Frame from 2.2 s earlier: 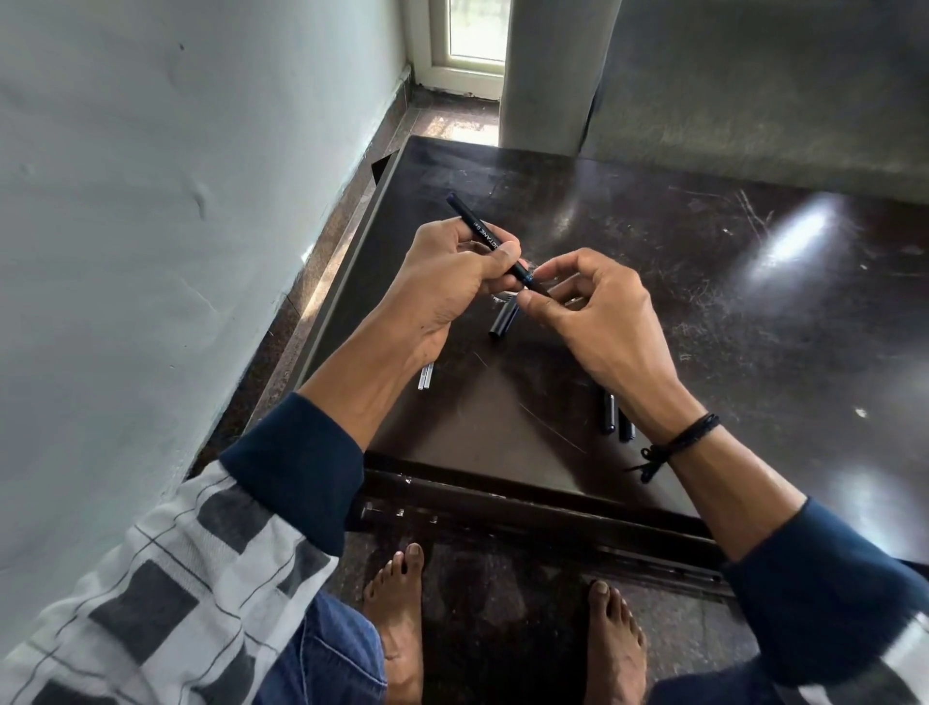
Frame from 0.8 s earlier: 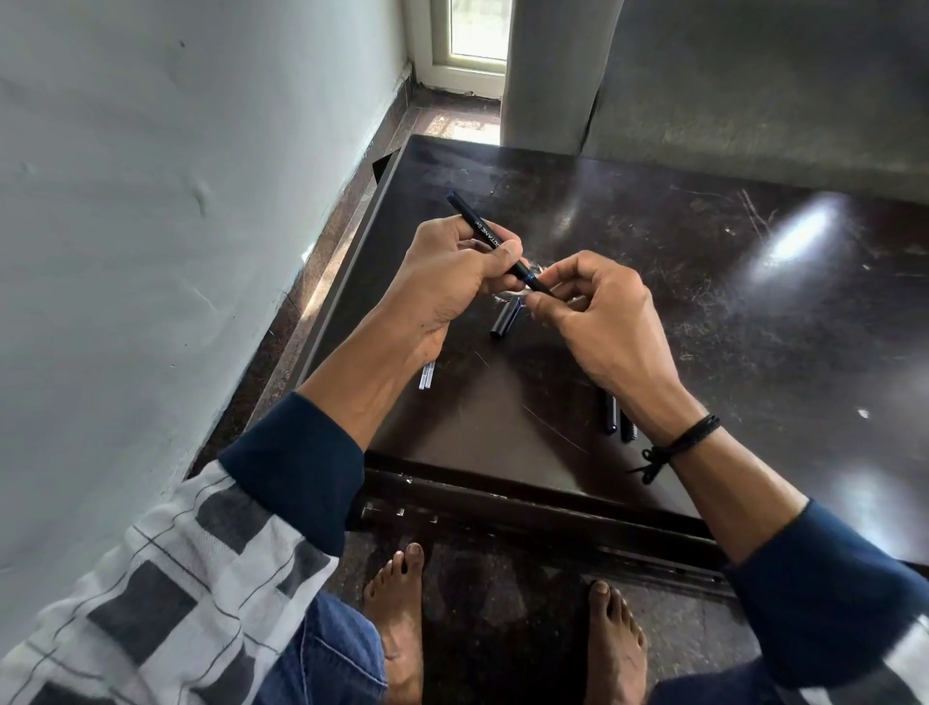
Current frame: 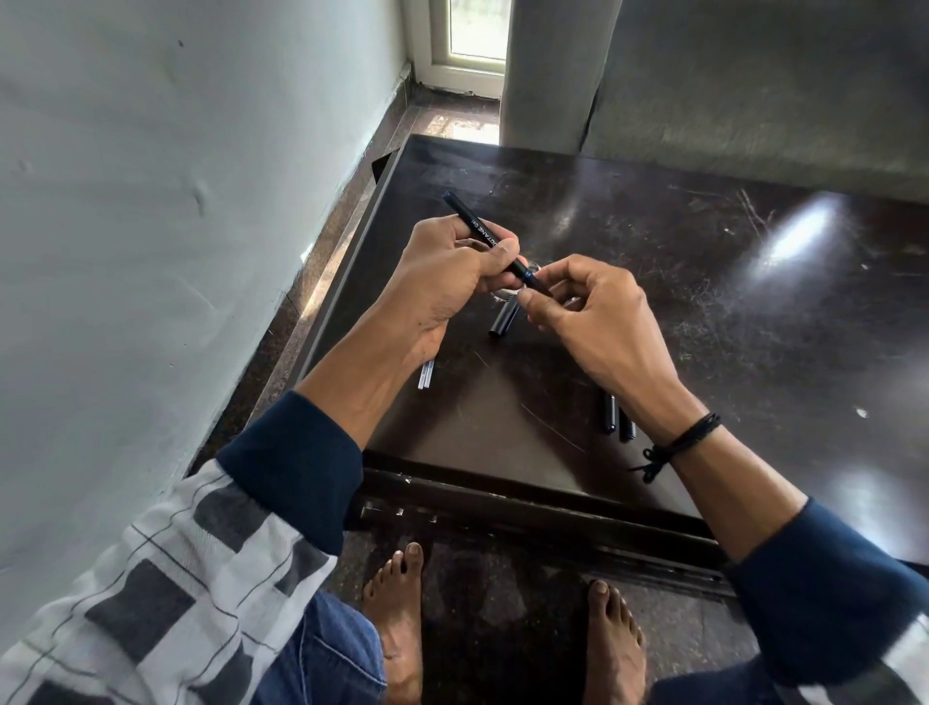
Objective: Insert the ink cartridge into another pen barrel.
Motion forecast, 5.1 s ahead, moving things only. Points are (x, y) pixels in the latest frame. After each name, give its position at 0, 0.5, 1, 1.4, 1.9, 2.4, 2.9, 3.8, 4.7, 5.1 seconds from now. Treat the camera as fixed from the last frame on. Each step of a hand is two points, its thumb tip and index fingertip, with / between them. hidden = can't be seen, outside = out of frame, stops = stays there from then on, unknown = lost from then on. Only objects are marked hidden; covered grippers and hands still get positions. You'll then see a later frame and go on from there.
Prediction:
black pen with white lettering: (493, 243) (495, 243) (492, 245) (493, 243) (491, 242) (491, 243) (493, 243) (493, 245) (448, 215) (452, 216)
black pen cap with blue clip: (504, 318) (504, 318) (504, 318) (504, 318) (504, 318) (504, 318) (504, 318) (504, 318) (505, 324) (530, 328)
left hand: (507, 252)/(511, 251) (507, 254)/(512, 251) (508, 255)/(511, 253) (509, 254)/(512, 253) (509, 253)/(512, 252) (508, 253)/(511, 251) (508, 252)/(511, 252) (509, 256)/(512, 256) (457, 205)/(454, 209) (461, 207)/(458, 211)
right hand: (519, 289)/(530, 290) (517, 288)/(529, 289) (520, 294)/(537, 289) (523, 287)/(540, 284) (525, 287)/(539, 288) (530, 289)/(539, 291) (531, 289)/(537, 294) (529, 291)/(537, 300) (521, 337)/(503, 307) (516, 336)/(511, 323)

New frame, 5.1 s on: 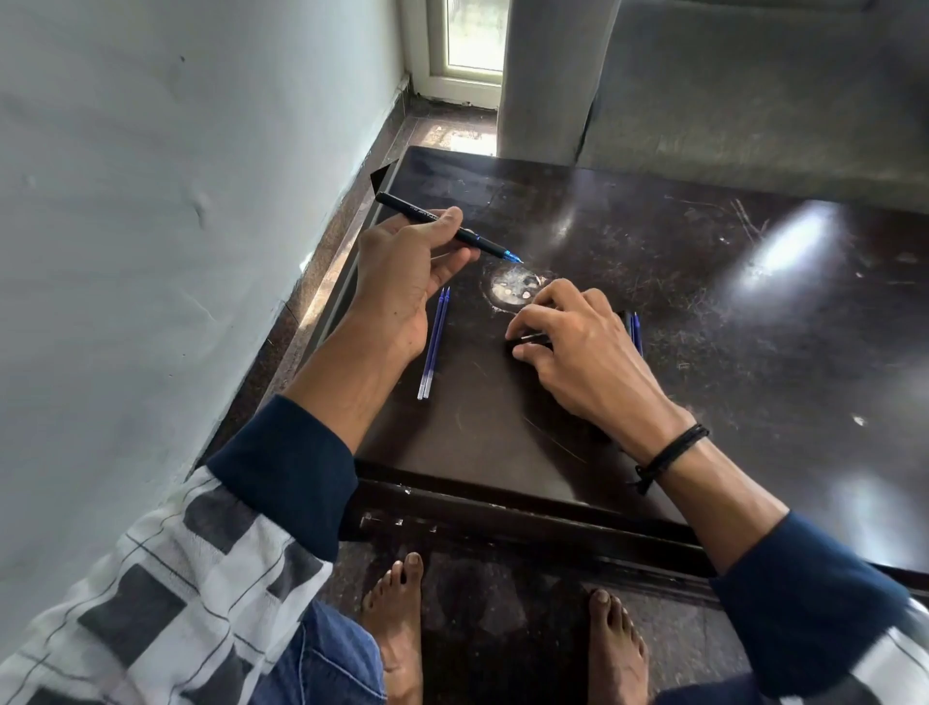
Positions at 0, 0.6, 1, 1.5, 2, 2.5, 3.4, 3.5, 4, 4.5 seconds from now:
black pen with white lettering: (450, 228) (462, 234) (466, 236) (491, 253) (478, 242) (488, 250) (508, 250) (512, 251) (515, 256) (534, 260)
black pen cap with blue clip: (528, 339) (543, 292) (555, 290) (558, 301) (553, 304) (550, 301) (564, 288) (568, 290) (565, 276) (580, 270)
left hand: (459, 220)/(456, 223) (471, 223)/(469, 226) (472, 225)/(471, 227) (496, 240)/(496, 242) (487, 228)/(489, 231) (501, 239)/(502, 241) (530, 261)/(532, 264) (532, 263)/(536, 266) (507, 239)/(497, 236) (465, 243)/(455, 229)
right hand: (514, 346)/(510, 333) (527, 297)/(537, 291) (534, 291)/(544, 285) (528, 294)/(538, 287) (524, 297)/(538, 293) (522, 294)/(533, 287) (545, 290)/(557, 292) (547, 291)/(558, 292) (550, 287)/(556, 275) (579, 280)/(578, 263)

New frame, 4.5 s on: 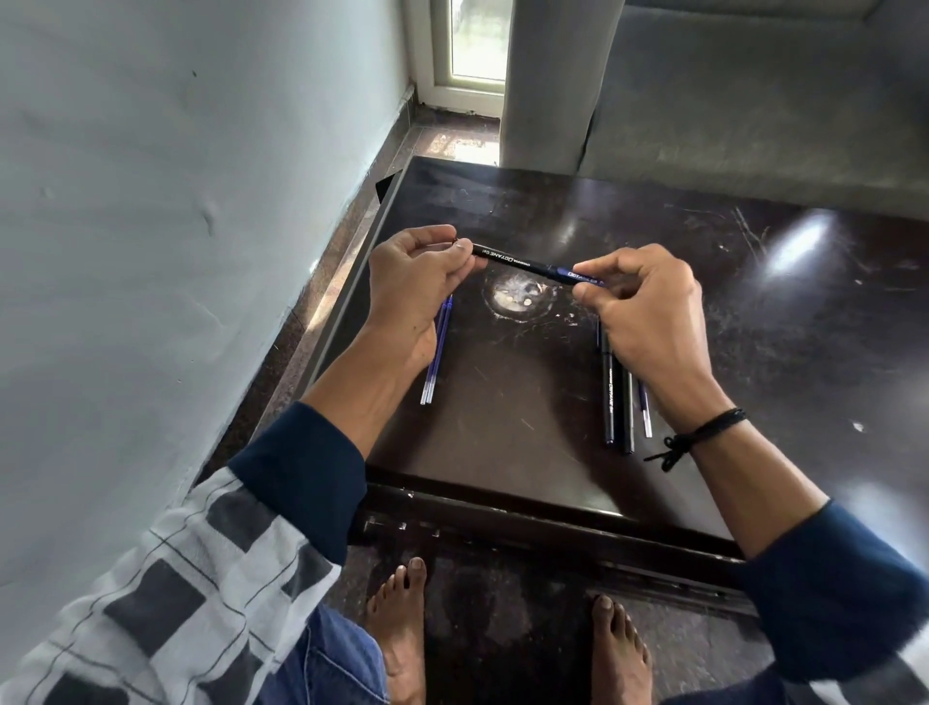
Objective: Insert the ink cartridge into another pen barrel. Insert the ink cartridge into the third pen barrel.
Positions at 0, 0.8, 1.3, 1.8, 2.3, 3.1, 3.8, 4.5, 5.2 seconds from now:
black pen with white lettering: (534, 267) (518, 236) (530, 244) (538, 251) stops
black pen cap with blue clip: (579, 278) (572, 259) (572, 265) (574, 268) (574, 268) (574, 268) (574, 268) (574, 268) hidden
black pen with blue tip: (607, 387) (607, 387) (607, 387) (607, 387) (584, 394) (550, 313) (550, 313) (582, 315) (528, 279)
black pen cap with blue clip: (601, 337) (601, 337) (601, 337) (601, 337) (561, 344) (524, 288) (512, 285) (509, 312) (507, 343)
left hand: (467, 251)/(458, 238) (469, 259)/(466, 238) (475, 255)/(473, 253) (483, 239)/(482, 227) (501, 247)/(504, 244) (541, 292)/(545, 294) (517, 272)/(518, 274) (541, 316)/(511, 308) (518, 270)/(506, 262)
right hand: (578, 286)/(577, 270) (583, 270)/(591, 254) (572, 275)/(587, 263) (615, 294)/(623, 295) (555, 358)/(551, 332) (544, 310)/(545, 307) (534, 306)/(534, 287) (584, 274)/(568, 282) (563, 272)/(559, 278)

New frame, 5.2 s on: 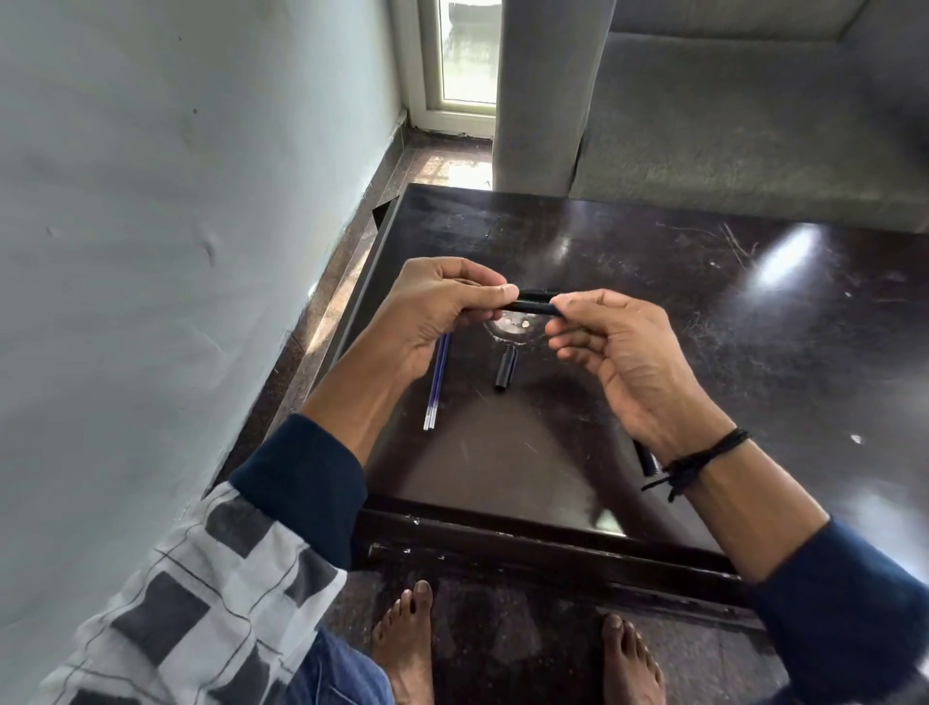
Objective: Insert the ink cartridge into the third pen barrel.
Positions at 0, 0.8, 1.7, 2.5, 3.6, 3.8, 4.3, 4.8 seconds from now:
black pen with blue tip: (525, 305) (513, 298) stops
left hand: (515, 297)/(503, 290) (532, 301)/(533, 301) (523, 294)/(523, 303) stops
right hand: (559, 299)/(555, 305) (561, 308)/(558, 321) (548, 298)/(549, 309) (548, 315)/(554, 309) (540, 310)/(555, 302) (553, 299)/(553, 310) stops

